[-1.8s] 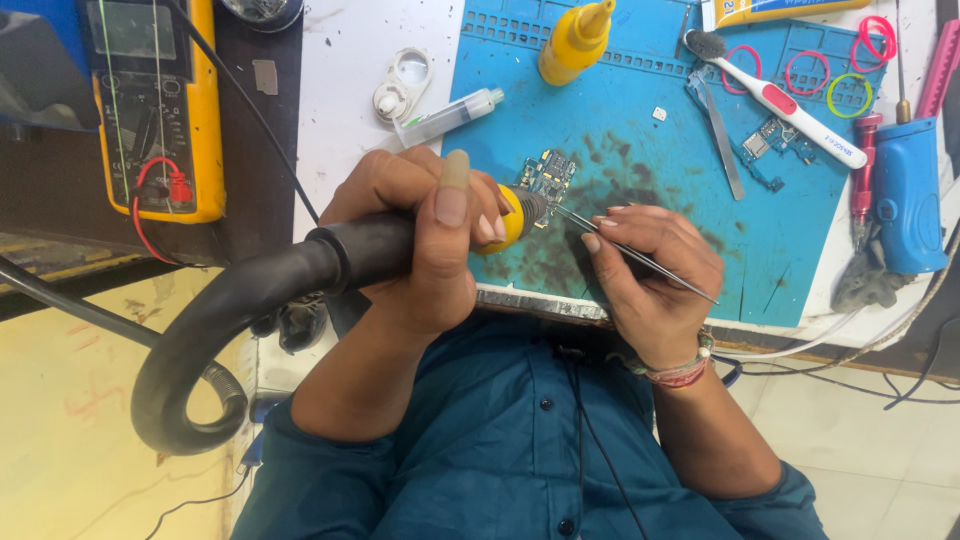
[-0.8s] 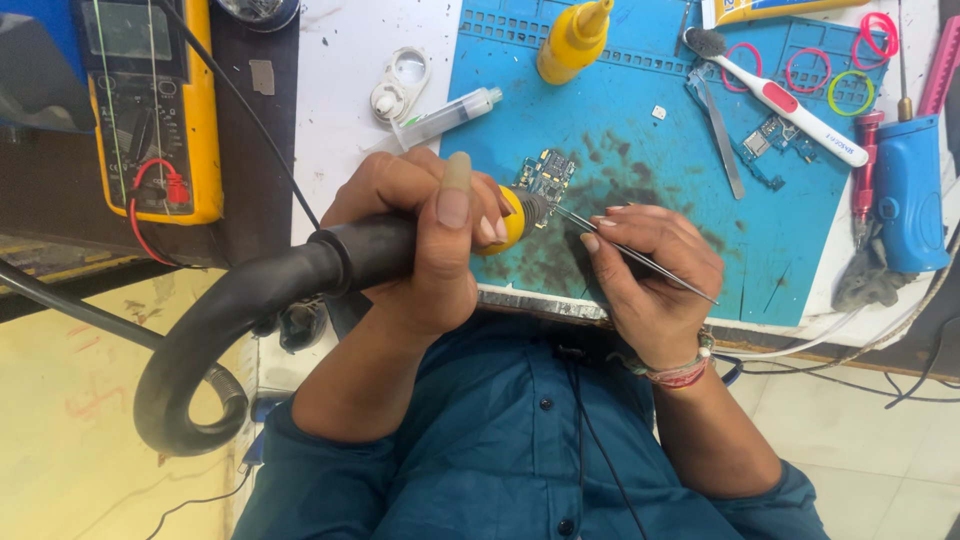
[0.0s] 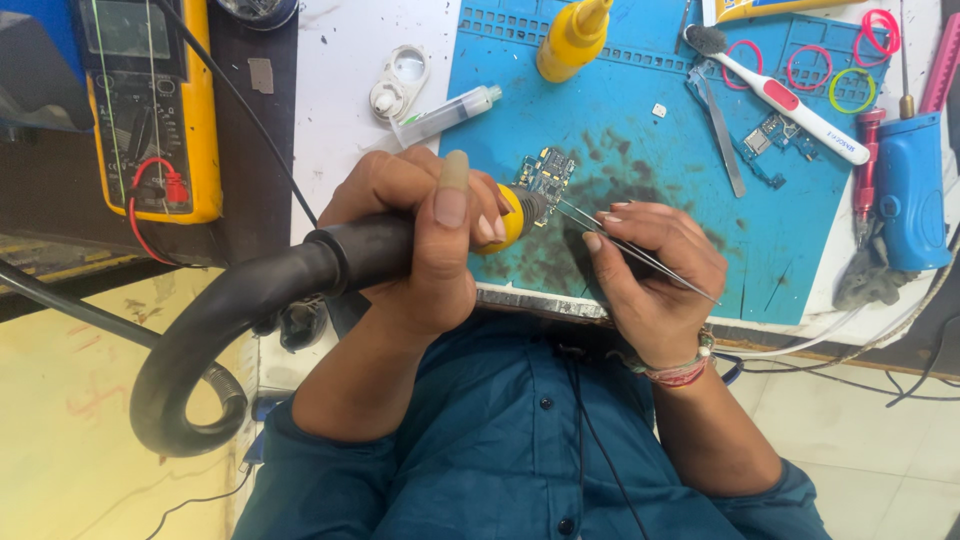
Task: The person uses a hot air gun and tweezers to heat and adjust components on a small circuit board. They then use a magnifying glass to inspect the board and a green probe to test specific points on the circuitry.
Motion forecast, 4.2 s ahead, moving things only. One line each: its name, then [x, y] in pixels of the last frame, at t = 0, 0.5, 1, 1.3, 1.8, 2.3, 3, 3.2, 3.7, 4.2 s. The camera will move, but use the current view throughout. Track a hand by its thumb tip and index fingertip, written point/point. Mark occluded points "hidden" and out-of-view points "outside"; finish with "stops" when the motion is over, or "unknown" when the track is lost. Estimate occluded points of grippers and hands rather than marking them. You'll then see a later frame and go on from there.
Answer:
black and yellow hot air gun: [405, 245] [406, 245] [405, 245] [411, 243] [411, 244] outside outside stops
metal tweezers: [636, 253] [631, 251] [633, 253] [636, 252] [642, 252] [655, 252] [646, 252] [640, 253] [644, 255] [641, 236]
clear plastic syringe: [451, 112] [451, 112] [451, 112] [451, 112] [451, 112] [451, 112] [451, 112] [451, 112] [468, 128] [478, 164]
left hand: [458, 184]/[449, 211] [459, 188]/[450, 210] [458, 186]/[450, 207] [464, 184]/[454, 213] [458, 190]/[453, 213] outside/[65, 208] [28, 189]/[119, 160] [268, 190]/[279, 170] [455, 155]/[449, 112] [494, 181]/[473, 149]
right hand: [594, 235]/[610, 221] [591, 235]/[608, 223] [592, 236]/[609, 224] [594, 235]/[609, 225] [601, 231]/[616, 221] [615, 232]/[629, 221] [603, 232]/[620, 220] [600, 235]/[614, 222] [606, 241]/[625, 223] [602, 235]/[629, 213]

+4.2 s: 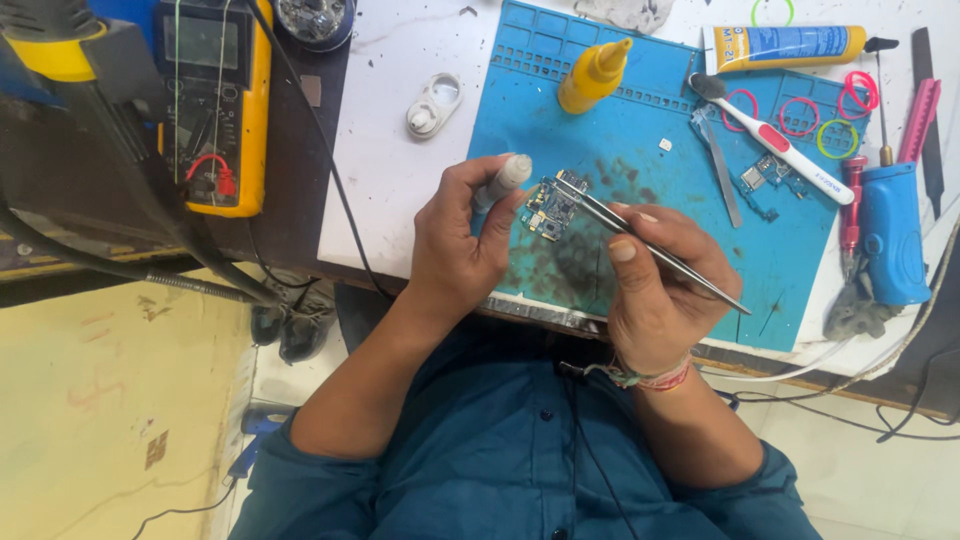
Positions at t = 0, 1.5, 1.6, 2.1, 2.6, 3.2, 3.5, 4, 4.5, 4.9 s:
metal tweezers: [653, 246] [634, 239] [635, 239] [662, 244] [684, 258] [651, 269] [646, 270] stops
clear plastic syringe: [502, 180] [510, 187] [510, 187] [510, 174] [494, 136] [471, 142] stops
left hand: [519, 193]/[502, 165] [523, 195]/[507, 169] [523, 195]/[507, 169] [518, 187]/[504, 157] [493, 156]/[487, 114] [552, 257]/[546, 209] stops
right hand: [616, 245]/[642, 225] [602, 236]/[623, 216] [601, 235]/[623, 217] [642, 246]/[661, 224] [650, 255]/[670, 233] [612, 255]/[623, 241] [607, 257]/[619, 242] stops

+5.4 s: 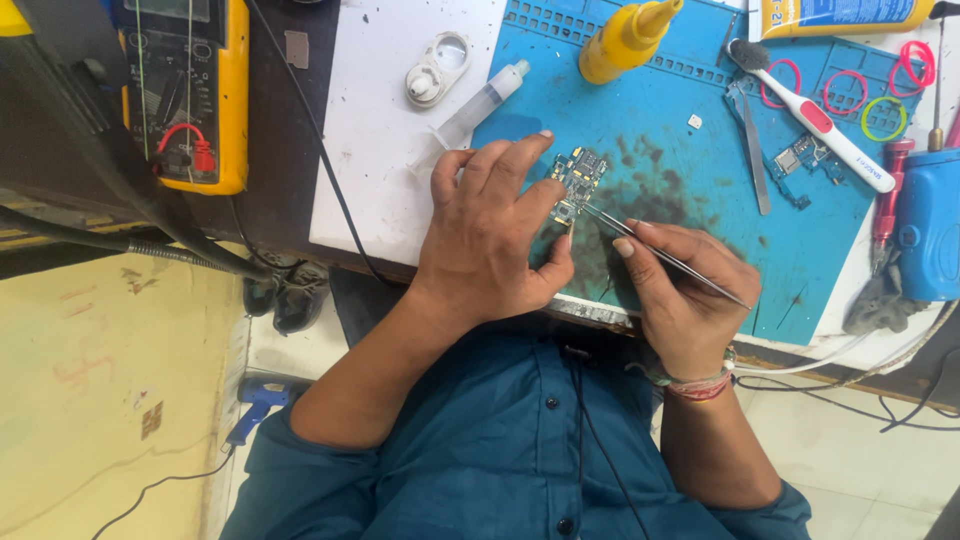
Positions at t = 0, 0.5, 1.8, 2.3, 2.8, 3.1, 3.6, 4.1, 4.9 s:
black and yellow hot air gun: [39, 69] [39, 69] [37, 60] [100, 82] [558, 251] [486, 304] [407, 166] [444, 152] [496, 156]
metal tweezers: [667, 258] [664, 260] [690, 268] [600, 307] [530, 264] [465, 314] [684, 249] [669, 200] [682, 284]
small circuit board: [576, 183] [574, 184] [569, 189] [569, 189] [569, 189] [569, 189] [569, 189] [623, 194] [630, 186]
left hand: [563, 242]/[554, 194] [561, 243]/[552, 194] [104, 139]/[100, 144] [203, 190]/[107, 161] [489, 442]/[476, 428] [426, 395]/[391, 282] [465, 123]/[449, 141] [535, 111]/[501, 146] [588, 156]/[545, 169]
right hand: [625, 243]/[641, 223] [623, 243]/[638, 225] [661, 247]/[668, 226] [541, 305]/[553, 320] [492, 285]/[479, 276] [467, 353]/[437, 338] [635, 251]/[664, 210] [576, 223]/[651, 162] [655, 261]/[677, 237]

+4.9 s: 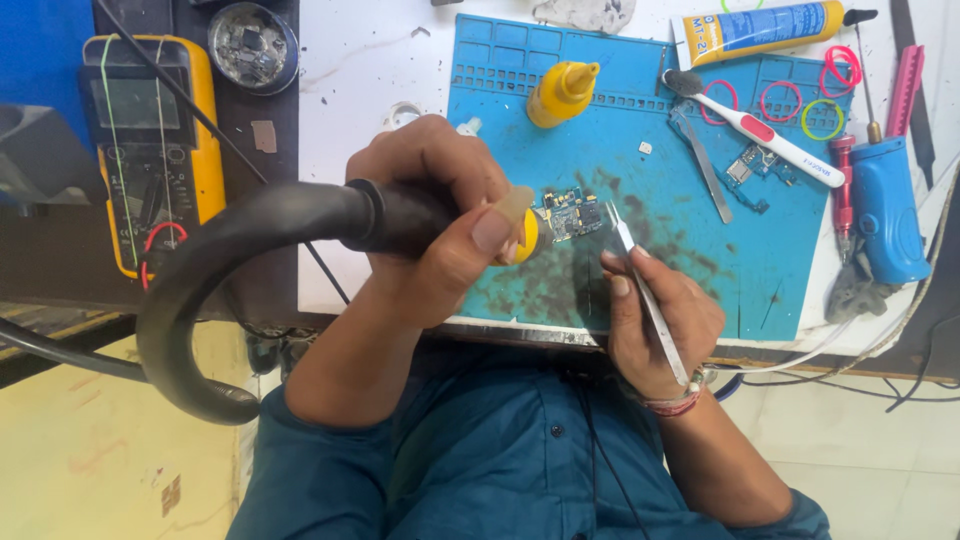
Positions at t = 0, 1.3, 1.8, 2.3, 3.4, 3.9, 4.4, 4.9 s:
black and yellow hot air gun: [420, 219] [432, 218] [433, 217] [434, 215] [436, 216] [436, 215] [436, 215] [454, 215]
metal tweezers: [648, 294] [631, 300] stops
left hand: [506, 204]/[476, 218] [508, 185]/[484, 205] stops
right hand: [621, 275]/[636, 250] [602, 275]/[614, 266] stops

